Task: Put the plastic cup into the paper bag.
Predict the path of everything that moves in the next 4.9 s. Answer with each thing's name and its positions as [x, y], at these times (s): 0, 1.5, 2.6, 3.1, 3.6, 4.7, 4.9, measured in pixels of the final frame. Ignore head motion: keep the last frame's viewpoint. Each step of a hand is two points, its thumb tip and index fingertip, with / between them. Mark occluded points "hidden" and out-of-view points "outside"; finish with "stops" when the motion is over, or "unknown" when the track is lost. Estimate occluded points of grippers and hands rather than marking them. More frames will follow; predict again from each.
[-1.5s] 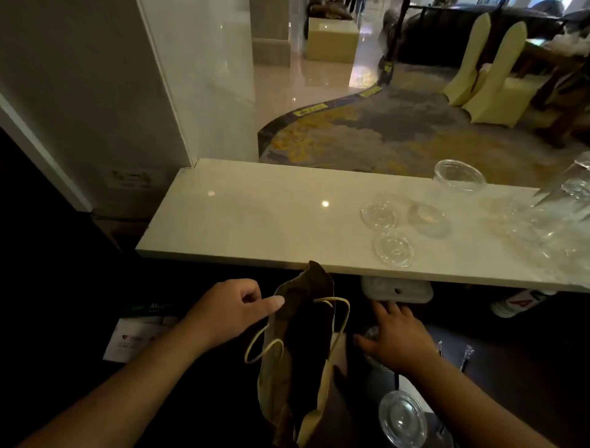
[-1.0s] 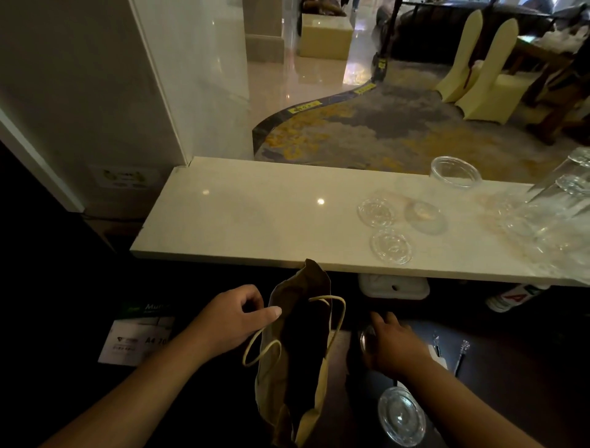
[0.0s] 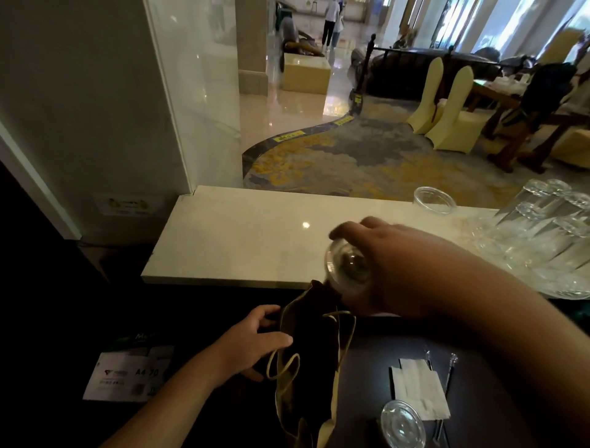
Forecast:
clear lidded plastic cup: [348, 268] hidden hidden [295, 345] stops
clear lidded plastic cup: [402, 426] [402, 426] [402, 426] [402, 426] [407, 429] [380, 281] [330, 267]
left hand: [290, 334]/[283, 308] [278, 339]/[283, 315] [281, 339]/[296, 331] [285, 330]/[287, 312] [289, 341]/[294, 326] [277, 331]/[287, 341] [277, 331]/[289, 336]
right hand: [339, 306]/[325, 228] [300, 354]/[294, 325] [286, 358]/[289, 347] [323, 305]/[326, 306] [392, 406]/[393, 365] [368, 319]/[354, 243] [326, 307]/[308, 228]

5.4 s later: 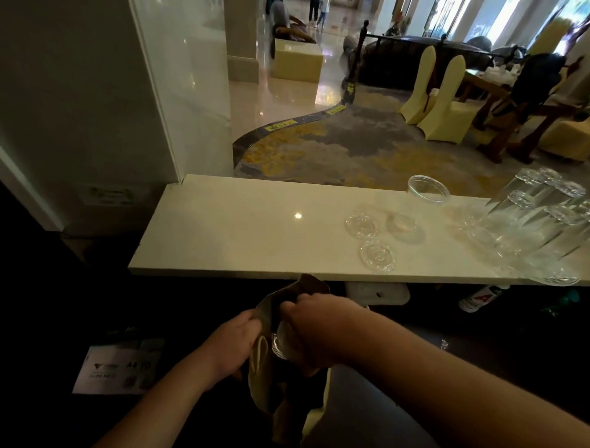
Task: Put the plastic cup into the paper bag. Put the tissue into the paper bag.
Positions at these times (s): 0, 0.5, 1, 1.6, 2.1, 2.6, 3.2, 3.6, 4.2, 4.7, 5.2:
clear lidded plastic cup: [286, 342] [276, 349] hidden hidden hidden hidden [297, 390] stops
white folded tissue: [417, 371] [417, 371] [417, 371] [417, 371] [417, 371] [417, 371] [417, 371] [415, 372] [399, 361] [392, 371] [379, 379]
left hand: [261, 321]/[276, 325] [259, 321]/[276, 322] [259, 326]/[273, 325] [259, 327]/[272, 332] [260, 330]/[275, 329] [269, 324]/[279, 320] [279, 319]/[284, 318] [282, 324]/[287, 322] [273, 324]/[285, 327] [271, 323]/[284, 321] [268, 323]/[278, 318]
right hand: [305, 368]/[284, 310] [284, 372]/[279, 340] [282, 372]/[282, 360] [279, 380]/[281, 365] [279, 371]/[282, 356] [286, 361]/[280, 348] [401, 339]/[406, 332] [412, 387]/[415, 383] [379, 385]/[377, 385] [389, 376]/[401, 366] [377, 383]/[383, 377]

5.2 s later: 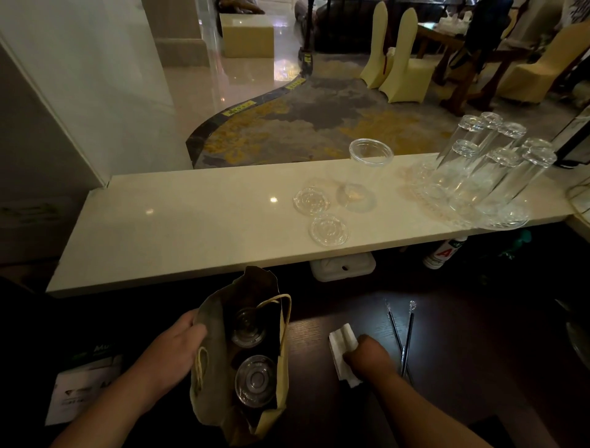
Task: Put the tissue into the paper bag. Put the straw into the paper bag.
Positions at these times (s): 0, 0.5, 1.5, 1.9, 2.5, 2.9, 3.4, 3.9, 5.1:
white folded tissue: [345, 354] [314, 277] [223, 332] [249, 349] [249, 359] stops
black wrapped straw: [407, 344] [407, 344] [407, 344] [407, 344] [407, 344] [407, 344] [407, 344] [405, 332] [323, 332]
black wrapped straw: [397, 337] [397, 337] [397, 337] [397, 337] [397, 337] [397, 337] [397, 337] [397, 337] [320, 356]
right hand: [347, 357]/[353, 349] [320, 282]/[317, 270] [228, 342]/[235, 332] [254, 339]/[257, 329] [250, 342]/[256, 333] [231, 287]/[239, 291] [365, 346]/[370, 330] [374, 360]/[377, 346] [328, 348]/[330, 347]

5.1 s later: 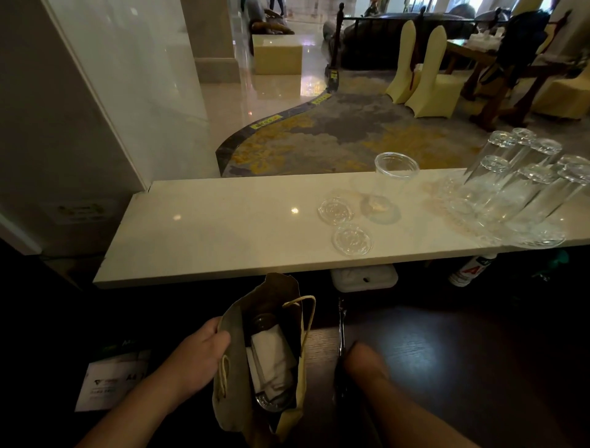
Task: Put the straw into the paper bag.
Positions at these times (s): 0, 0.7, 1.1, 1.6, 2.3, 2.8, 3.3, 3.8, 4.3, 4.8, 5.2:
black wrapped straw: [342, 342] [345, 318] [315, 174] [231, 288] [265, 379] [268, 373] [271, 366] stops
black wrapped straw: [340, 362] [313, 365] [313, 365] [313, 365] [313, 365] [313, 365] [313, 365] [313, 365] [327, 348] [328, 347] [326, 327]
right hand: [346, 359]/[349, 358] [343, 333]/[347, 332] [304, 196]/[306, 200] [232, 292]/[234, 295] [260, 355]/[263, 343] [261, 369]/[266, 353] [263, 216]/[264, 220] [329, 316]/[331, 317] [341, 360]/[343, 358] [337, 376]/[341, 368] [333, 345]/[336, 340]

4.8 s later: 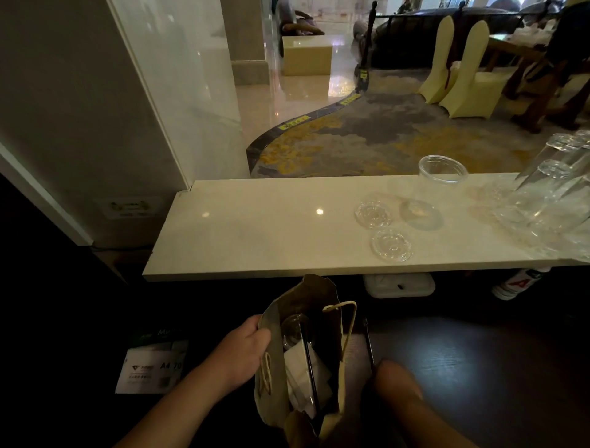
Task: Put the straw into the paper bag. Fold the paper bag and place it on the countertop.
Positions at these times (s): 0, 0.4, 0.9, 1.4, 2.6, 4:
brown paper bag with handles: [301, 360] [300, 359] [300, 353] [300, 359] [310, 352] [295, 343]
black wrapped straw: [372, 356] [378, 336] [371, 199] [252, 221] hidden hidden
left hand: [270, 327]/[282, 324] [268, 327]/[280, 324] [267, 326]/[280, 328] [268, 325]/[281, 324] [266, 326]/[277, 321] [276, 309]/[303, 322]
right hand: [370, 384]/[374, 376] [368, 352]/[371, 347] [368, 243]/[366, 236] [291, 247]/[290, 244] [304, 366]/[308, 348] [291, 326]/[326, 299]

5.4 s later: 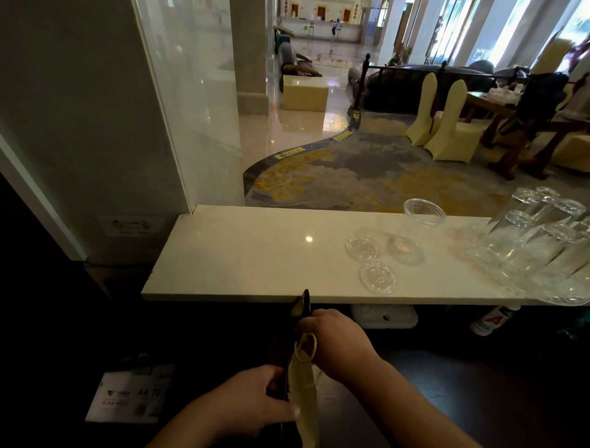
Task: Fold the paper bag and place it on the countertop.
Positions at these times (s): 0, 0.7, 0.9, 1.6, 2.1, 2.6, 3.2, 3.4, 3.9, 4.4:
brown paper bag with handles: [297, 379] [286, 384] [288, 380] [290, 387] [290, 387] [289, 386] [292, 386] [292, 389] [292, 399] [290, 405]
left hand: [309, 402]/[302, 370] [257, 346]/[251, 353] [259, 339]/[255, 341] [248, 365]/[246, 368] [265, 395]/[257, 367] [249, 367]/[246, 350] [241, 359]/[228, 373] [243, 360]/[230, 374] [241, 364]/[233, 376] [235, 372]/[225, 389]
right hand: [303, 335]/[295, 331] [317, 337]/[323, 333] [323, 338]/[325, 333] [326, 378]/[326, 362] [324, 382]/[324, 356] [350, 364]/[347, 358] [357, 368]/[361, 369] [363, 372]/[364, 374] [285, 361]/[284, 359] [273, 365]/[274, 365]

